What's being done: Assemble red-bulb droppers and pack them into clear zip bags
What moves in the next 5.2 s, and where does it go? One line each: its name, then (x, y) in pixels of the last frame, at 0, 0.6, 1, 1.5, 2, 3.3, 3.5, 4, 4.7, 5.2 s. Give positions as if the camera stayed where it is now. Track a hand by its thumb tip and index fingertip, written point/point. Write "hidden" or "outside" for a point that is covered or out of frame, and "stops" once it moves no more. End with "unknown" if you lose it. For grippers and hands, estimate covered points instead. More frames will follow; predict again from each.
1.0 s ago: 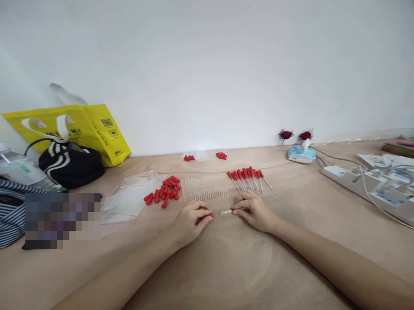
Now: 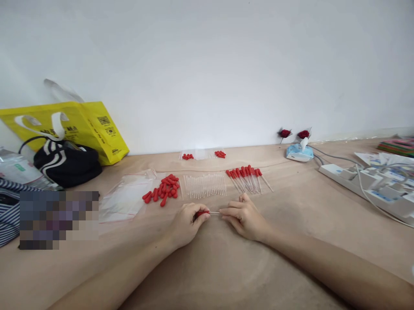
red rubber bulb: (202, 214) (205, 220) (205, 216) (229, 173) hidden hidden hidden hidden hidden hidden
clear dropper tube: (218, 214) (218, 218) (220, 214) (235, 182) hidden hidden hidden hidden hidden hidden
red rubber bulb: hidden hidden hidden hidden hidden (188, 205) (206, 210) (206, 210) (204, 209) (207, 217)
clear dropper tube: hidden hidden hidden hidden hidden (228, 175) (233, 185) (221, 206) (218, 212) (220, 215)
left hand: (208, 214)/(209, 216) (211, 219)/(211, 223) (211, 218)/(212, 219) (196, 207)/(195, 192) (196, 209)/(197, 206) (184, 206)/(183, 209) (204, 213)/(207, 209) (208, 213)/(210, 213) (208, 209)/(211, 213) (212, 217)/(213, 219)
right hand: (224, 215)/(219, 218) (223, 216)/(219, 221) (221, 214)/(218, 219) (234, 187)/(233, 191) (244, 178)/(245, 177) (228, 177)/(230, 182) (235, 187)/(234, 187) (226, 210)/(224, 211) (223, 215)/(220, 217) (225, 214)/(221, 217)

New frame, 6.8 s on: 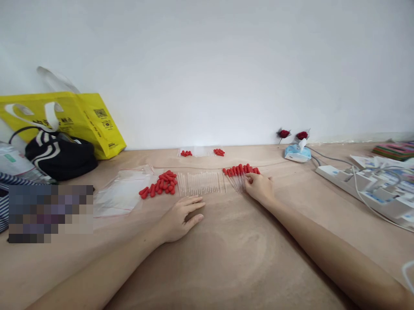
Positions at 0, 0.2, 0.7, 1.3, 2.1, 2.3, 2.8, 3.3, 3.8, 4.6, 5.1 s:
red rubber bulb: hidden hidden hidden hidden (193, 210) (198, 206) (200, 206) (200, 208) (201, 214) (212, 179) (226, 170)
clear dropper tube: hidden hidden hidden hidden (224, 206) (224, 205) (215, 207) (215, 210) (215, 214) (223, 187) (230, 178)
left hand: (200, 216)/(207, 205) (201, 216)/(207, 205) (193, 201)/(192, 197) (171, 187)/(165, 189) (196, 212)/(200, 208) (201, 207)/(204, 208) (201, 207)/(204, 206) (204, 209)/(207, 211) (207, 215)/(208, 218) (195, 203)/(196, 191) (189, 203)/(188, 204)
right hand: (247, 180)/(245, 178) (248, 179)/(248, 176) (225, 181)/(227, 183) (228, 183)/(230, 183) (229, 207)/(226, 205) (228, 204)/(227, 207) (220, 208)/(220, 211) (218, 212)/(211, 211) (219, 214)/(213, 217) (225, 195)/(225, 198) (231, 178)/(233, 179)

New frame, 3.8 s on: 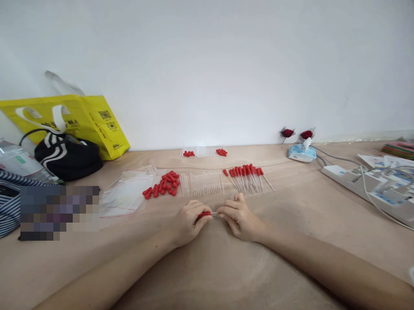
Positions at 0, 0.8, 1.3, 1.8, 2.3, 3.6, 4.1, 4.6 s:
red rubber bulb: (204, 214) (215, 179) (229, 170) hidden hidden hidden hidden hidden
clear dropper tube: (218, 214) (226, 188) (233, 178) hidden hidden hidden hidden hidden
left hand: (210, 215)/(211, 218) (198, 204)/(199, 191) (192, 203)/(191, 204) (187, 197)/(186, 199) (177, 185)/(172, 185) (202, 207)/(205, 208) (206, 208)/(211, 204) (206, 207)/(210, 207)
right hand: (222, 214)/(217, 217) (229, 195)/(228, 198) (234, 178)/(236, 179) (224, 181)/(227, 184) (223, 179)/(227, 183) (229, 208)/(229, 210) (226, 208)/(227, 210) (220, 217)/(221, 218)

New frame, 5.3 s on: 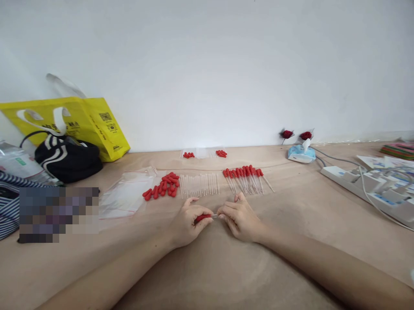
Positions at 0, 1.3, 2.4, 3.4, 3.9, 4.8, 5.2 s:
red rubber bulb: (204, 217) (220, 175) stops
clear dropper tube: (218, 216) (225, 182) hidden (226, 185) stops
red rubber bulb: hidden hidden (157, 177) (198, 211) (204, 209) (202, 212) (205, 217)
clear dropper tube: hidden hidden hidden (225, 208) (221, 209) (218, 212) (219, 216)
left hand: (211, 218)/(214, 218) (204, 218)/(211, 207) (166, 177)/(165, 176) (198, 213)/(199, 210) (207, 211)/(210, 211) (208, 212)/(210, 215) (210, 217)/(212, 219)
right hand: (223, 214)/(219, 219) (226, 178)/(228, 180) (218, 180)/(221, 184) (231, 210)/(226, 210) (225, 209)/(224, 211) (222, 213)/(220, 217) (223, 216)/(219, 219)

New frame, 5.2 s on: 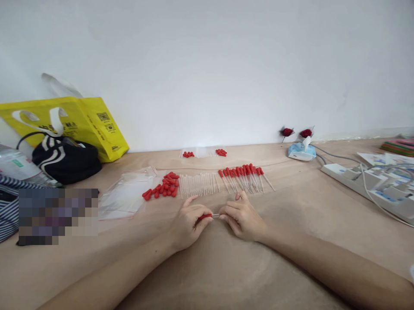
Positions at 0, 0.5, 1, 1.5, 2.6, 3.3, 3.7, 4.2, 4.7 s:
red rubber bulb: (205, 217) (207, 218) (204, 219) (237, 170) hidden hidden hidden hidden hidden
clear dropper tube: (219, 215) (219, 217) (218, 217) (241, 179) hidden hidden hidden hidden hidden
red rubber bulb: hidden hidden hidden hidden hidden (202, 205) (208, 212) (205, 210) (203, 213)
clear dropper tube: hidden hidden hidden hidden hidden (217, 175) (223, 206) (221, 210) (219, 214)
left hand: (210, 217)/(212, 219) (211, 219)/(214, 221) (211, 219)/(211, 222) (198, 207)/(199, 195) (166, 182)/(160, 178) (201, 204)/(201, 205) (208, 213)/(212, 214) (209, 213)/(211, 212) (209, 214)/(210, 216)
right hand: (223, 215)/(220, 218) (221, 216)/(220, 221) (221, 217)/(222, 220) (237, 178)/(236, 179) (216, 180)/(221, 182) (221, 180)/(223, 181) (233, 210)/(226, 210) (229, 215)/(223, 216) (227, 217)/(221, 220)

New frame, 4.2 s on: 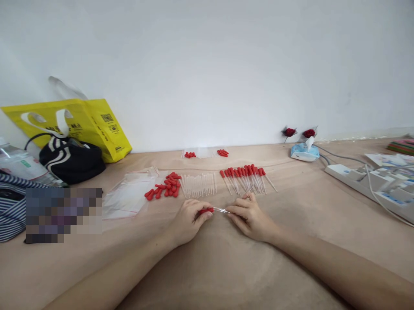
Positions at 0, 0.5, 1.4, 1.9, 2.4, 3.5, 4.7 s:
red rubber bulb: (207, 210) (205, 214) (207, 216) (206, 219) (207, 219) (237, 170) hidden
clear dropper tube: (223, 211) (221, 215) (221, 215) (221, 217) (221, 218) (240, 179) hidden
left hand: (211, 213)/(213, 213) (210, 214)/(212, 216) (211, 217)/(214, 216) (211, 220)/(213, 219) (212, 219)/(213, 222) (200, 209)/(202, 206) (170, 186)/(169, 187)
right hand: (231, 216)/(225, 216) (229, 218)/(223, 221) (227, 215)/(222, 217) (227, 219)/(223, 218) (226, 217)/(224, 220) (238, 179)/(239, 177) (226, 178)/(229, 180)

